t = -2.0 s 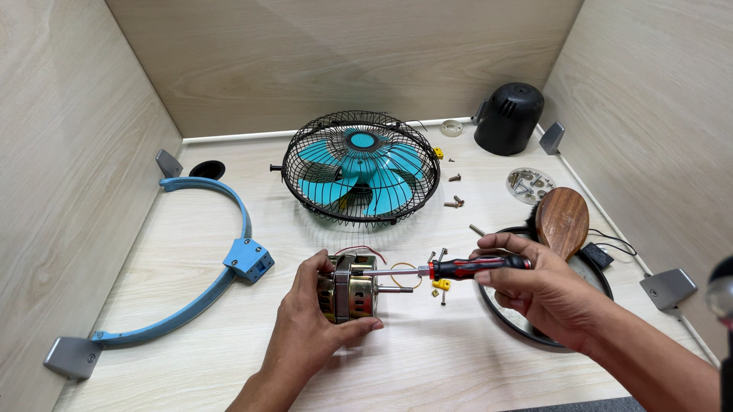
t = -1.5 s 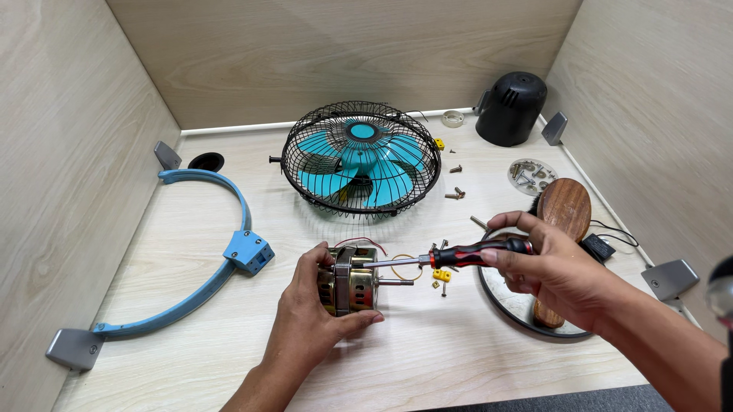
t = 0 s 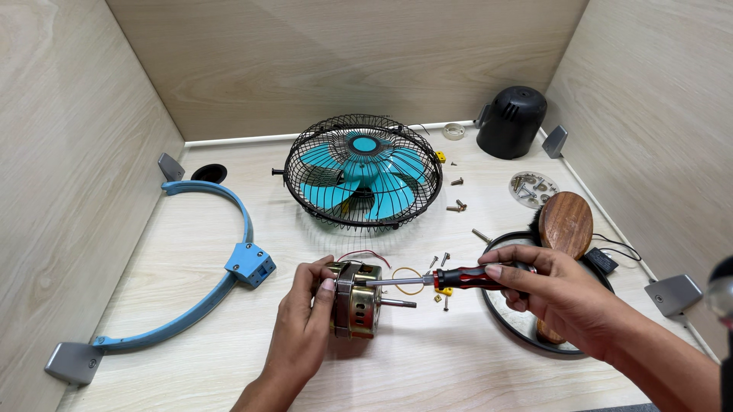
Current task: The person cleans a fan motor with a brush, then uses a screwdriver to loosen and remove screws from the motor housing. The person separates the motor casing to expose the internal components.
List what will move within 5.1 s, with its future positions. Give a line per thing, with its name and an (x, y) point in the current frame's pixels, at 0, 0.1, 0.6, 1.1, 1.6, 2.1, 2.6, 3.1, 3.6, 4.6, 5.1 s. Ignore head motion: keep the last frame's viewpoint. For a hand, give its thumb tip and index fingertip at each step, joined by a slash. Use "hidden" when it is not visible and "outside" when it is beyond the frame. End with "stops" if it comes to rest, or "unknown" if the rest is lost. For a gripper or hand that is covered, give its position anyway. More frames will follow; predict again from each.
right hand: (489, 265)/(483, 267) (493, 271)/(484, 262) (484, 267)/(485, 273) (495, 274)/(488, 252) (488, 268)/(488, 255) (488, 283)/(485, 255) (497, 279)/(492, 250) (492, 254)/(483, 261) (491, 287)/(484, 268) (495, 276)/(488, 265) (492, 273)/(488, 265)

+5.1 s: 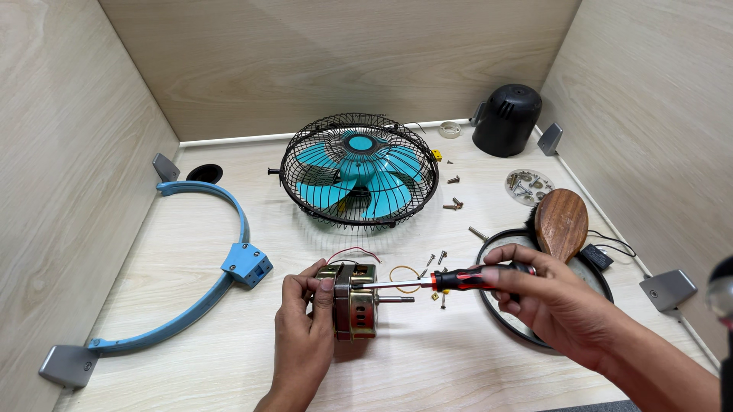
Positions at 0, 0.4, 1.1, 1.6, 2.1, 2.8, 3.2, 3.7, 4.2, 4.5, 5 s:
left hand: (327, 280)/(325, 287) (320, 290)/(324, 291) (323, 281)/(325, 289) (322, 289)/(324, 290) (316, 286)/(329, 281) (323, 288)/(326, 293) (320, 291)/(325, 292) (319, 287)/(324, 294) (318, 290)/(323, 293) (321, 287)/(324, 296) (319, 293)/(324, 293)
right hand: (489, 271)/(485, 263) (490, 253)/(487, 261) (497, 251)/(487, 261) (487, 262)/(483, 268) (486, 256)/(487, 267) (491, 255)/(484, 268) (488, 272)/(481, 268) (481, 279)/(481, 264) (489, 278)/(489, 262) (483, 288)/(485, 262) (492, 280)/(488, 264)

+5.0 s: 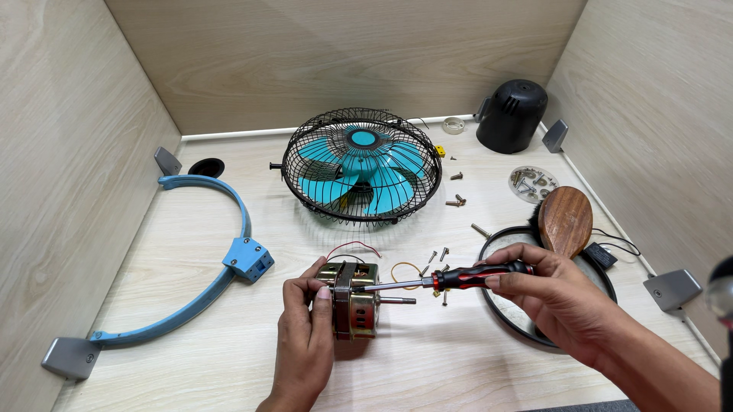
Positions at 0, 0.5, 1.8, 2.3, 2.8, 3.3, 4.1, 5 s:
right hand: (496, 278)/(492, 262) (493, 263)/(491, 263) (496, 276)/(490, 253) (500, 250)/(490, 257) (497, 250)/(488, 266) (488, 262)/(489, 259) (497, 264)/(501, 246) (498, 259)/(498, 237)

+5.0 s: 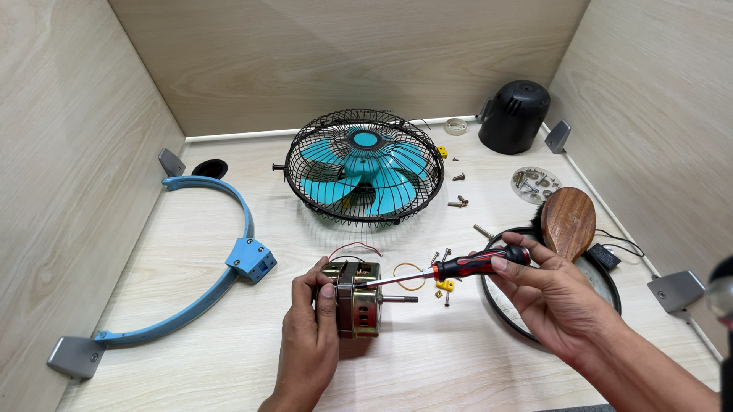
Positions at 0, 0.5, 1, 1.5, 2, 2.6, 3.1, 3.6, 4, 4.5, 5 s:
red and black screwdriver: (450, 269) (450, 269) (450, 262) (446, 264) (450, 273) (449, 274) (450, 280) (450, 277) (450, 275) (454, 284) (463, 295)
left hand: (327, 286)/(334, 285) (328, 283)/(334, 285) (328, 278)/(333, 279) (327, 276)/(330, 280) (329, 273)/(333, 282) (327, 271)/(328, 278) (328, 271)/(330, 278) (326, 274)/(330, 280) (327, 275)/(329, 282) (325, 268)/(323, 266) (333, 265)/(332, 274)
right hand: (500, 260)/(500, 238) (506, 248)/(497, 239) (510, 242)/(507, 230) (510, 239)/(502, 238) (501, 260)/(487, 252) (487, 281)/(484, 266) (491, 299)/(489, 274) (474, 285)/(477, 263) (474, 291)/(472, 271) (478, 303)/(478, 285) (486, 315)/(489, 299)

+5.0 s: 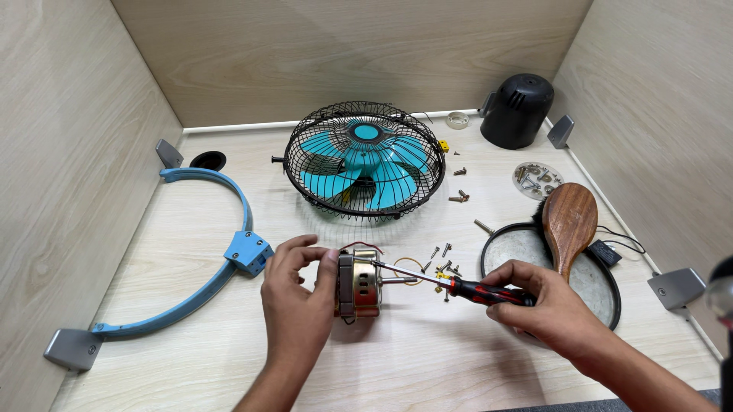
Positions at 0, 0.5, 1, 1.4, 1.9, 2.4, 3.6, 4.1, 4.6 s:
red and black screwdriver: (463, 288) (467, 277) (472, 279) (467, 283) (465, 283) (458, 287) (459, 267) (458, 270) (457, 282)
metal fan motor: (352, 284) (357, 278) (357, 278) (357, 278) (356, 274) (351, 264) (352, 269) (354, 278) (345, 290)
left hand: (332, 257)/(331, 266) (365, 243)/(359, 246) (385, 238)/(381, 237) (351, 228)/(350, 231) (385, 270)/(341, 241) (383, 271)/(334, 244) (383, 274)/(348, 246) (382, 308)/(345, 244) (367, 328)/(330, 265)
right hand: (485, 308)/(489, 292) (491, 301)/(490, 287) (494, 303)/(495, 289) (490, 307)/(494, 291) (486, 307)/(489, 291) (479, 309)/(484, 296) (483, 284)/(481, 271) (484, 283)/(479, 271) (484, 291)/(485, 285)

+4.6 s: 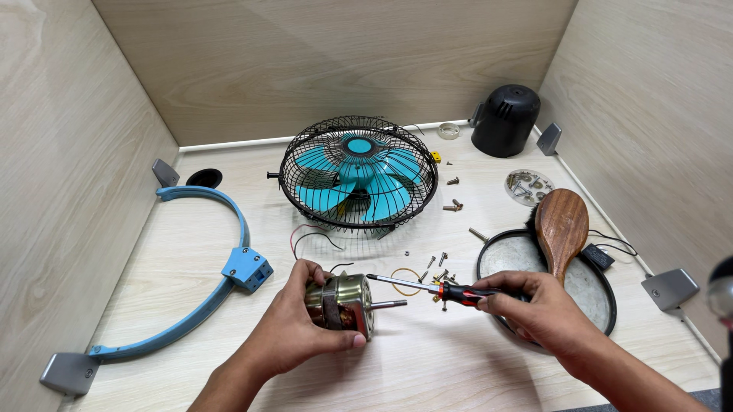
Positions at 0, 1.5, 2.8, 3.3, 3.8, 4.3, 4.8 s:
left hand: (364, 343)/(326, 280) (373, 295)/(341, 268) stops
right hand: (480, 301)/(481, 295) (468, 295)/(468, 292) stops

